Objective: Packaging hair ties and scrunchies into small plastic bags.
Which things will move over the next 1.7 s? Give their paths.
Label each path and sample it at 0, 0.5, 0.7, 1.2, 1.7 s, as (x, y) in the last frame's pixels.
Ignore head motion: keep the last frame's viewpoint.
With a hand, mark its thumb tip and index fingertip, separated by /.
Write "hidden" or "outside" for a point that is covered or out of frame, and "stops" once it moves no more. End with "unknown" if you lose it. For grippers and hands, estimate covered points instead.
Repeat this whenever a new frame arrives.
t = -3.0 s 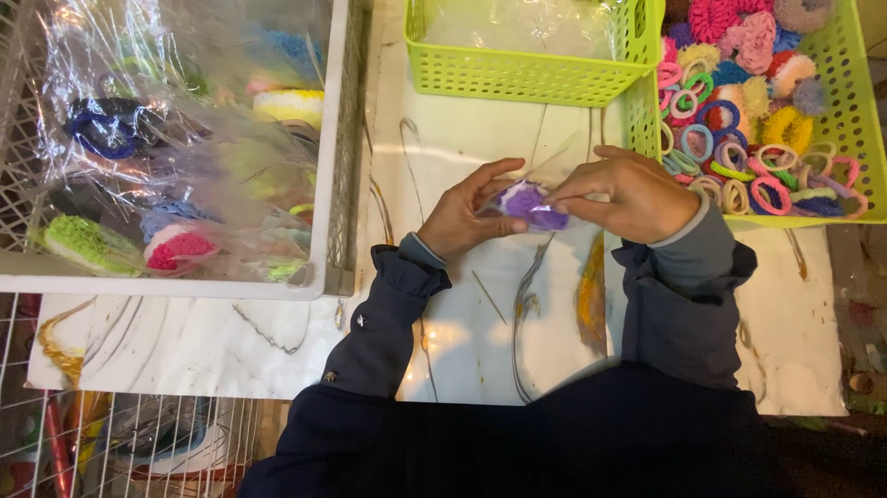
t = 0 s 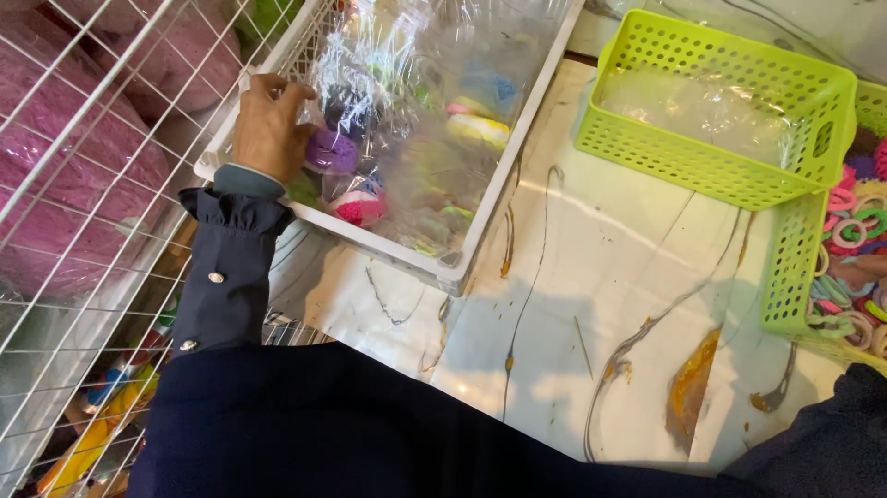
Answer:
left hand: (311, 132)/(311, 97) (296, 120)/(282, 88) (302, 123)/(283, 86) (625, 273)/(643, 253) (627, 230)/(638, 215)

